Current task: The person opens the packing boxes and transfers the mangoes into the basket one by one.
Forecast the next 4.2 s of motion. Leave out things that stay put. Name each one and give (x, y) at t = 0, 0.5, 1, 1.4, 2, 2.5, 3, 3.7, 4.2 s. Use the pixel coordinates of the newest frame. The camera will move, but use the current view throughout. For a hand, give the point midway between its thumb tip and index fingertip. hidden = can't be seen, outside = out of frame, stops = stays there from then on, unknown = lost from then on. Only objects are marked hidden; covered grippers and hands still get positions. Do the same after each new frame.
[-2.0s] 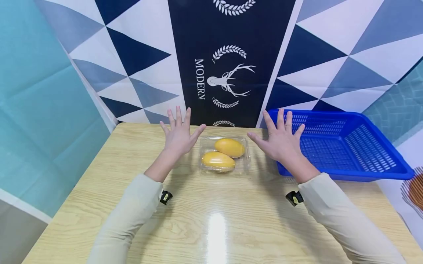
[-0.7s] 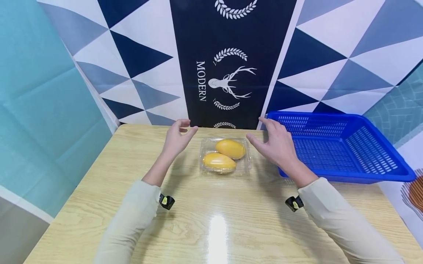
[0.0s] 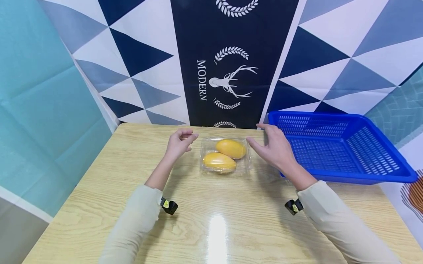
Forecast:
left hand: (201, 133) (201, 139) (202, 145) (203, 148) (206, 151) stops
right hand: (260, 131) (256, 136) (253, 141) (250, 144) (243, 147) (236, 150) (226, 155) (219, 157) (214, 159)

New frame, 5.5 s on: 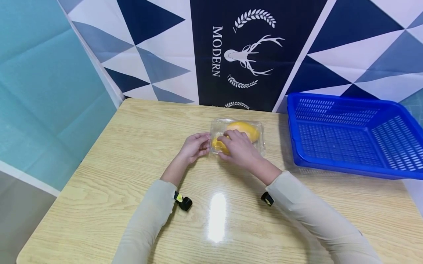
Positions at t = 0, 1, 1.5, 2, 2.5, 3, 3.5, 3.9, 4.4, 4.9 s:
right hand: (225, 146) (227, 147) (228, 146) (228, 144) (226, 145) (226, 146) (233, 146) (246, 148) (258, 150) (262, 150)

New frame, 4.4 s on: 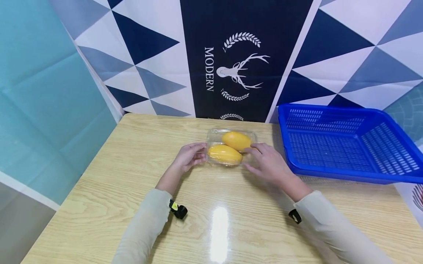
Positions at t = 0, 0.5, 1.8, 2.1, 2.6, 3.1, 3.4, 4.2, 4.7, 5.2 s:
right hand: (251, 158) (255, 158) (254, 157) (254, 157) (254, 156) (255, 155) (255, 155) (255, 156) (257, 156) (259, 152)

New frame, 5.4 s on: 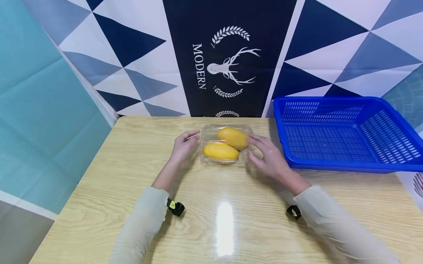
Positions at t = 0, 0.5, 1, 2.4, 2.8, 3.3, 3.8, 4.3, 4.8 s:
left hand: (206, 134) (207, 129) (209, 127) (209, 114) (209, 115) (210, 117) (210, 119) (210, 120) (210, 122)
right hand: (255, 145) (256, 134) (259, 126) (259, 111) (259, 112) (258, 115) (259, 116) (259, 117) (259, 120)

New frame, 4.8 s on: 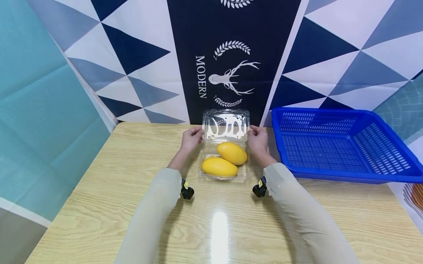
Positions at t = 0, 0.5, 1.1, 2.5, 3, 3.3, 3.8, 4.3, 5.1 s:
left hand: (210, 130) (210, 130) (210, 132) (209, 135) (208, 137) (209, 140) (209, 143) (211, 144) (211, 147)
right hand: (257, 129) (257, 131) (257, 133) (259, 136) (258, 138) (257, 138) (252, 142) (246, 146) (240, 148)

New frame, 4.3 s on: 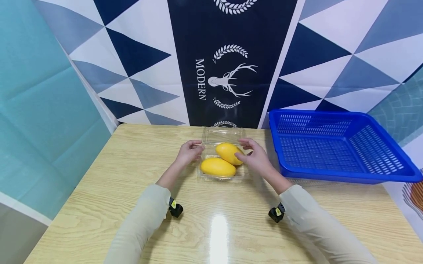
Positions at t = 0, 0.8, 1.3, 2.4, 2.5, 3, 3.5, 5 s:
right hand: (244, 146) (238, 148) (234, 151) (233, 149) (233, 149) (234, 149) (235, 146) (235, 141)

